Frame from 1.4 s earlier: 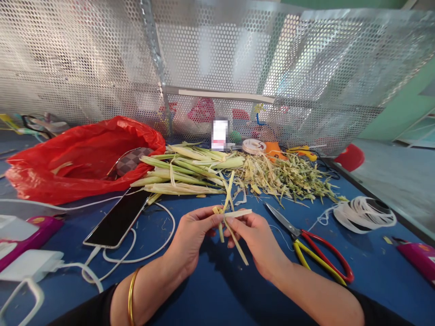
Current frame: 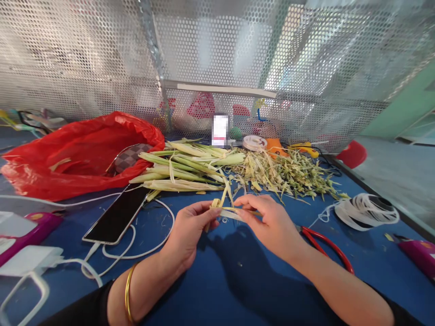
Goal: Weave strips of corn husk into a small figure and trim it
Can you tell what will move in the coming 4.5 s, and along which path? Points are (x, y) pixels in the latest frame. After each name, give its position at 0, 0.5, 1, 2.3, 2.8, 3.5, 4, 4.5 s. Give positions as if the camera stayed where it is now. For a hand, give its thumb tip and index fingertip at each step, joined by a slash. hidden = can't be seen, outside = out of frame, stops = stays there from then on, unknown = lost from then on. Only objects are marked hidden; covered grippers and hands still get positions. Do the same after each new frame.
woven corn husk strips: (222, 209) (227, 215) (229, 217) (244, 247) (255, 246) (247, 222) (232, 200) (230, 199)
left hand: (225, 209)/(223, 207) (231, 216)/(227, 212) (230, 219)/(225, 217) (245, 257)/(247, 266) (270, 255)/(263, 263) (257, 220)/(253, 234) (244, 202)/(242, 207) (241, 202)/(238, 203)
right hand: (239, 211)/(235, 209) (239, 207)/(238, 211) (237, 222)/(242, 231) (242, 206)/(245, 215) (244, 206)/(248, 216) (252, 193)/(253, 203) (249, 211)/(249, 218) (235, 221)/(243, 232)

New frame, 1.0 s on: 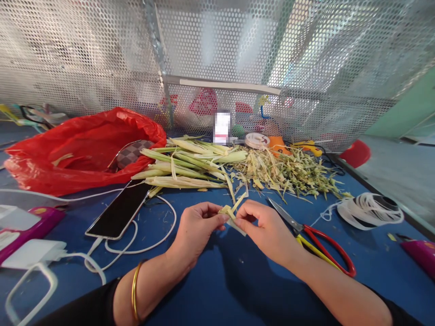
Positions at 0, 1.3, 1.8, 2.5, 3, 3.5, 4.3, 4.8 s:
woven corn husk strips: (230, 215) (245, 244) (257, 243) (249, 220) (234, 197) (232, 196) (239, 200) (237, 199)
left hand: (232, 216)/(227, 214) (247, 254)/(248, 263) (271, 253)/(264, 260) (259, 218)/(255, 231) (246, 200)/(244, 205) (243, 199)/(240, 200) (247, 206)/(246, 198) (246, 200)/(241, 206)
right hand: (239, 219)/(244, 228) (244, 204)/(247, 213) (246, 203)/(250, 213) (255, 190)/(256, 200) (251, 208)/(251, 215) (237, 218)/(244, 230) (247, 199)/(250, 208) (254, 197)/(257, 209)

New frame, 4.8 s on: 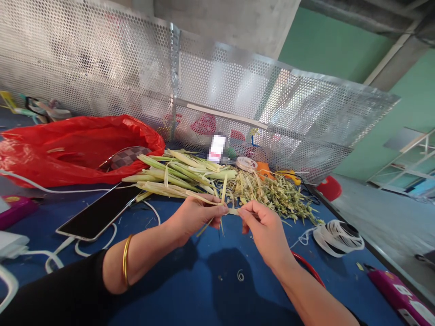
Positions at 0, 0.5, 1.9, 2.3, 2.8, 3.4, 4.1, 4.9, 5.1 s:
woven corn husk strips: (224, 209) (223, 206) (234, 230) (233, 226) (234, 237) (230, 210) stops
left hand: (233, 210)/(227, 215) (223, 195)/(222, 211) (239, 230)/(239, 237) (238, 224)/(239, 230) (242, 240)/(240, 254) (229, 207)/(231, 212) (235, 217)/(231, 213) (226, 209)/(228, 210) (232, 212)/(230, 215)
right hand: (239, 209)/(241, 221) (244, 207)/(240, 203) (236, 211)/(234, 216) (246, 203)/(247, 192) (230, 220)/(233, 227) (260, 207)/(256, 215) (225, 228)/(220, 239) (236, 214)/(235, 219) (234, 218)/(233, 229)

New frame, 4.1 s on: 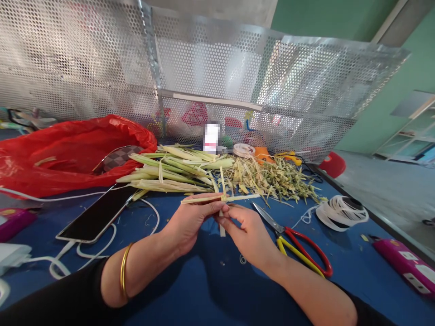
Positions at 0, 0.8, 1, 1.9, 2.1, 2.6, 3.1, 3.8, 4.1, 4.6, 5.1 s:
woven corn husk strips: (224, 199) (221, 198) (223, 200) (228, 214) (228, 214) (221, 201) (221, 203) stops
left hand: (229, 205)/(225, 202) (219, 199)/(222, 199) (226, 200)/(225, 204) (233, 212)/(232, 217) (232, 210)/(230, 217) (224, 195)/(222, 201) (223, 199)/(222, 203) (223, 205)/(223, 206) (224, 204)/(223, 206) (220, 199)/(221, 209) (225, 203)/(225, 210)
right hand: (220, 217)/(217, 228) (231, 202)/(231, 207) (229, 206)/(229, 217) (233, 197)/(235, 210) (235, 195)/(234, 207) (230, 202)/(229, 207) (232, 203)/(230, 206) (231, 204)/(228, 209) (231, 204)/(228, 210) (231, 206)/(227, 212) (234, 208)/(228, 213)

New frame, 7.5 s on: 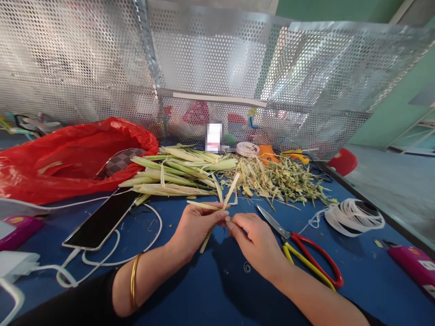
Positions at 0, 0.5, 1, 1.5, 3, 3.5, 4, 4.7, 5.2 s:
woven corn husk strips: (224, 211) (222, 208) (222, 206) (223, 212) (230, 214) (226, 220) (232, 233) (226, 219) (227, 218)
left hand: (233, 213)/(229, 209) (229, 208)/(228, 210) (226, 206)/(226, 204) (229, 215)/(226, 209) (230, 221)/(238, 209) (234, 221)/(234, 218) (242, 234)/(240, 249) (233, 220)/(235, 231) (230, 217)/(238, 220)
right hand: (231, 223)/(236, 238) (234, 219)/(239, 234) (238, 221)/(238, 224) (230, 234)/(235, 246) (245, 208)/(239, 214) (238, 213)/(238, 220) (234, 217)/(234, 217) (236, 228)/(227, 230) (237, 228)/(227, 225)

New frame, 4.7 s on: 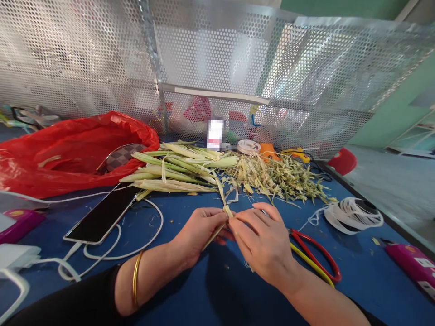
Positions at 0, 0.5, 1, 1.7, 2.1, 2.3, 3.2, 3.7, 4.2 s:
woven corn husk strips: (228, 215) (229, 214) (228, 213) (230, 216) (226, 205) (224, 209) (231, 214) (227, 209) (227, 207)
left hand: (235, 216)/(237, 227) (232, 213)/(239, 216) (239, 215)/(240, 213) (235, 212)/(237, 209) (228, 205)/(227, 202) (226, 206)/(223, 204) (240, 222)/(238, 222) (236, 211)/(234, 211) (230, 207)/(232, 209)
right hand: (238, 224)/(229, 226) (239, 224)/(229, 221) (226, 235)/(219, 232) (235, 216)/(236, 222) (239, 209)/(240, 203) (236, 218)/(227, 213) (238, 211)/(238, 214) (233, 218)/(234, 225) (241, 204)/(236, 207)

